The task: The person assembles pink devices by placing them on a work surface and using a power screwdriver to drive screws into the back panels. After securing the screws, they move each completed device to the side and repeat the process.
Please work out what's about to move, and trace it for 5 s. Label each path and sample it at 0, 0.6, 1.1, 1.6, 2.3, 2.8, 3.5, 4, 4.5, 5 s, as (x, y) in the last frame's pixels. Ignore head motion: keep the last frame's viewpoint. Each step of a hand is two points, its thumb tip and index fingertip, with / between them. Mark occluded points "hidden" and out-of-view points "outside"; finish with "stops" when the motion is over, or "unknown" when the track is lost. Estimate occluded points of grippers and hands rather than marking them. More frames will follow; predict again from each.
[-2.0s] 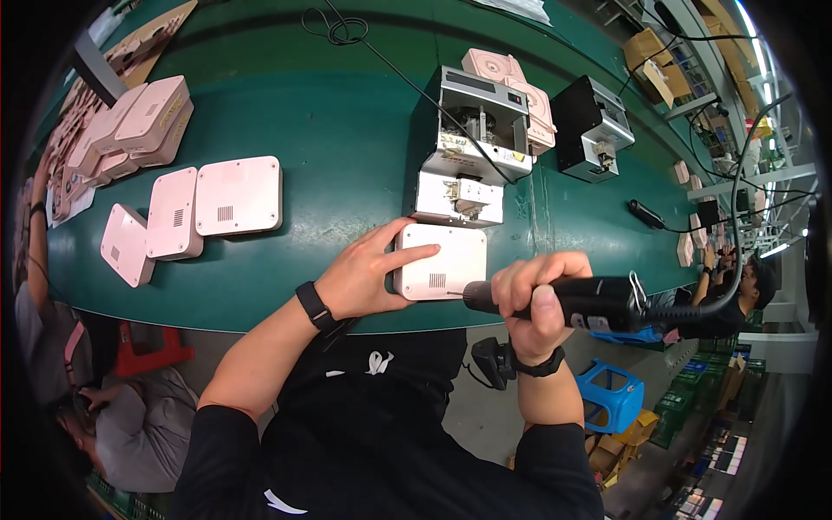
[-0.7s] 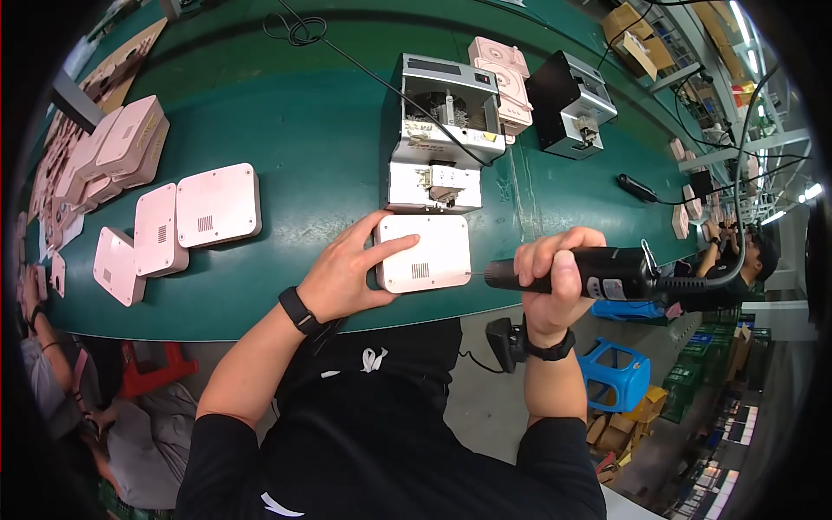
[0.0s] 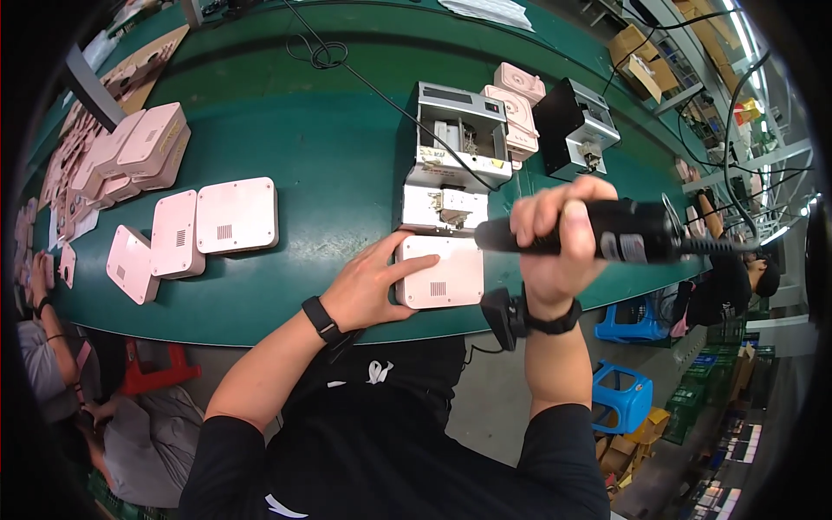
black electric screwdriver: (591, 231) (545, 300) (510, 311) (570, 313) (604, 294) (597, 206) (574, 227) (534, 203) (573, 219) (530, 190)
pink plastic device: (439, 270) (428, 269) (419, 267) (393, 287) (340, 59) stops
pink plastic device: (237, 216) (237, 216) (237, 216) (237, 216) (237, 216) (346, 289) (401, 290) (407, 287) (415, 277) (421, 272)
right hand: (572, 202)/(574, 189) (522, 298)/(522, 261) (465, 311)/(484, 277) (578, 320)/(561, 285) (611, 279)/(603, 258) (601, 171)/(587, 161) (561, 201)/(550, 184) (509, 184)/(514, 176) (548, 189)/(549, 181) (501, 166)/(499, 166)

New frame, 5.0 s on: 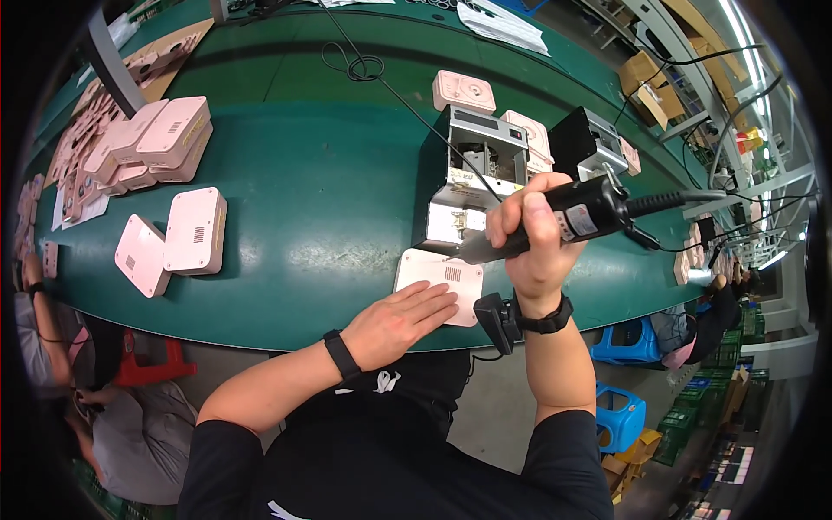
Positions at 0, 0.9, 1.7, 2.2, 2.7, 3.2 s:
black electric screwdriver: (553, 218) (575, 204) (521, 214) (498, 213) (588, 217) (563, 283)
pink plastic device: (438, 287) (450, 287) (449, 281) (443, 280) (458, 291) (445, 282)
left hand: (422, 325)/(456, 305) (439, 327)/(468, 305) (449, 332)/(466, 316) (446, 330)/(465, 313) (420, 329)/(441, 271) (414, 318)/(437, 266)
right hand: (529, 195)/(525, 194) (571, 178)/(564, 174) (480, 197)/(485, 188) (446, 205)/(459, 196) (579, 184)/(572, 183) (536, 275)/(534, 251)

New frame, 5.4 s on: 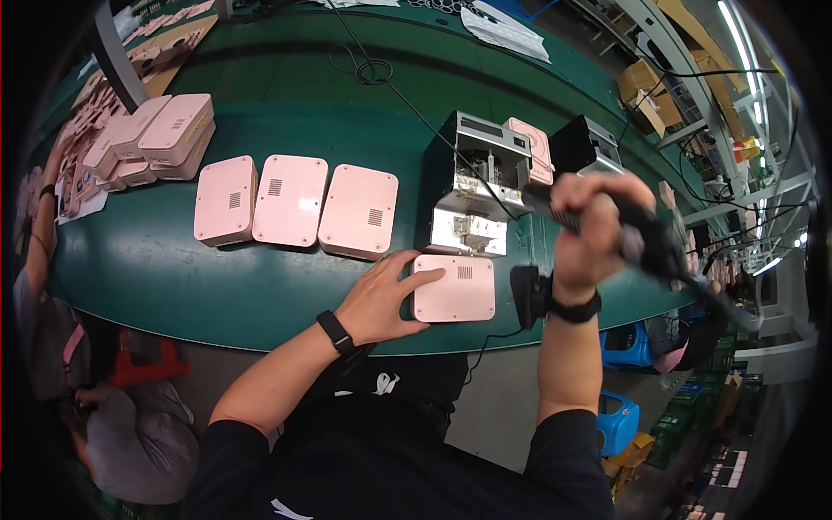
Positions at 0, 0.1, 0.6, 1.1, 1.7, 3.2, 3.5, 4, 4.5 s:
black electric screwdriver: (614, 227) (622, 272) (561, 262) (498, 302) (587, 258) (635, 318) (610, 323) (560, 316) (606, 297)
pink plastic device: (454, 287) (456, 286) (453, 287) (438, 277) (442, 292) (407, 289) (341, 131) (364, 68) (364, 68)
pink plastic device: (359, 211) (359, 211) (359, 211) (359, 211) (359, 211) (359, 211) (359, 211) (364, 210) (366, 280)
left hand: (423, 324)/(441, 274) (424, 323)/(443, 272) (425, 321)/(443, 271) (425, 317)/(442, 271) (411, 326)/(429, 277) (364, 310)/(371, 264) (288, 133)/(327, 153) (374, 225)/(368, 168) (362, 332)/(389, 281)
right hand: (638, 257)/(637, 205) (639, 256)/(625, 213) (545, 247)/(535, 228) (431, 313)/(450, 279) (569, 243)/(561, 222) (691, 308)/(667, 291) (648, 307)/(625, 298) (566, 312)/(545, 288) (627, 300)/(607, 253)

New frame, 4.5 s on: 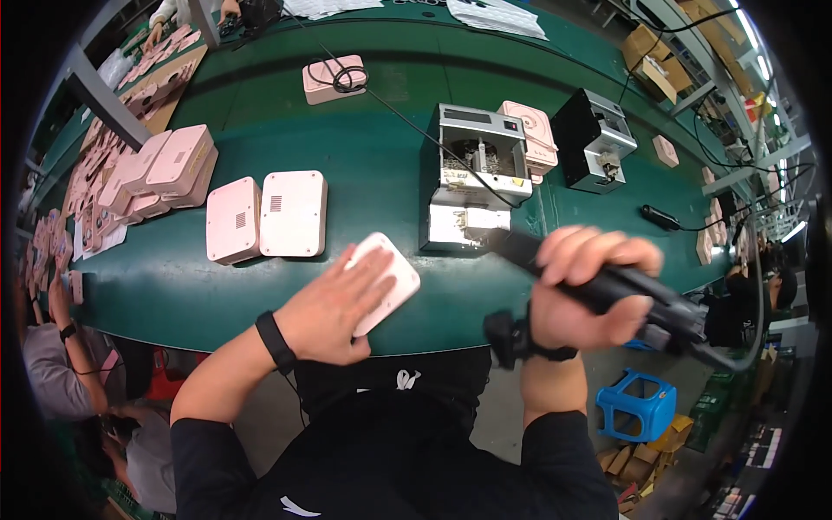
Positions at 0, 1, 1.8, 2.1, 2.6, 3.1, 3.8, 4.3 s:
black electric screwdriver: (605, 289) hidden (584, 247) (573, 276) (575, 247) (596, 230) (569, 221) (566, 226)
pink plastic device: (377, 282) hidden (447, 295) (448, 294) (446, 297) (457, 289) stops

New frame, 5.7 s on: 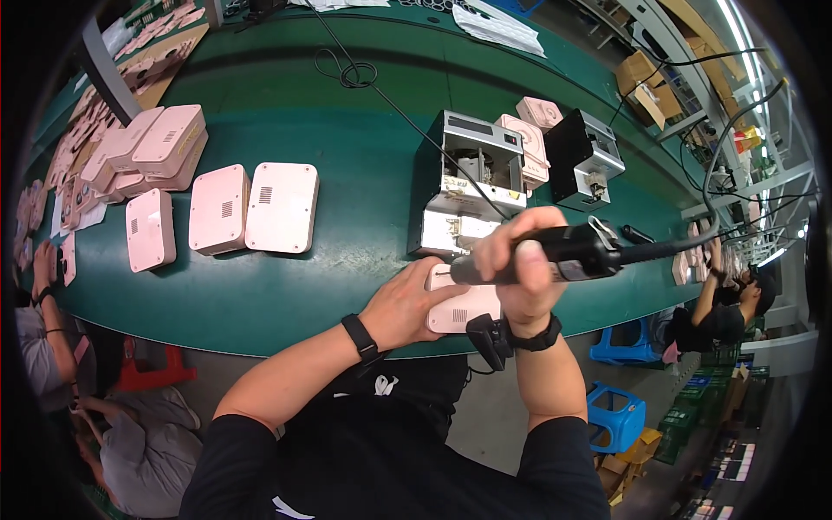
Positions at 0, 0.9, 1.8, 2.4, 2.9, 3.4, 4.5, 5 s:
black electric screwdriver: (546, 256) (516, 337) (575, 231) (543, 332) (587, 265) (581, 319) (583, 316) (568, 320)
pink plastic device: (463, 298) (447, 292) (433, 292) (431, 290) (433, 292) hidden (433, 291) (437, 292)
left hand: (441, 331)/(466, 288) (431, 326)/(451, 281) (412, 324)/(433, 277) stops
right hand: (540, 247)/(530, 229) (486, 354)/(490, 311) (576, 208)/(562, 197) (529, 336)/(524, 304) (584, 249)/(570, 227) (590, 312)/(575, 285) (589, 306)/(576, 287) (564, 313)/(556, 295)

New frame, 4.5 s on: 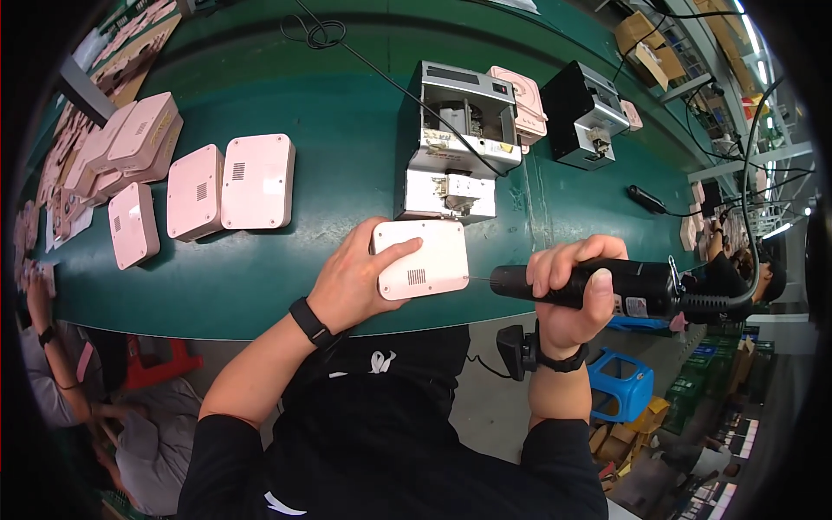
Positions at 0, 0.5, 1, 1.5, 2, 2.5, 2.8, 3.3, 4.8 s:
black electric screwdriver: (591, 285) (573, 289) (581, 247) (627, 183) (648, 318) (616, 249) (569, 170) (546, 187) (440, 152)
pink plastic device: (420, 259) (423, 259) (322, 79) (283, 7) outside stops
pink plastic device: (257, 181) (257, 181) (257, 181) (257, 181) (324, 256) (372, 278) (409, 276) (412, 269) (415, 292)
left hand: (400, 294)/(419, 242) (399, 293)/(419, 242) (200, 149)/(251, 138) (256, 90)/(241, 64) (324, 297)/(345, 227) (356, 317)/(369, 261) (391, 313)/(410, 259) (394, 310)/(414, 256) (396, 319)/(416, 263)
right hand: (598, 272)/(582, 251) (569, 281)/(560, 260) (596, 237)/(589, 224) (640, 249)/(639, 165) (671, 406)/(678, 297) (605, 218)/(604, 202) (556, 135)/(555, 135) (513, 165)/(516, 164) (407, 168)/(430, 115)

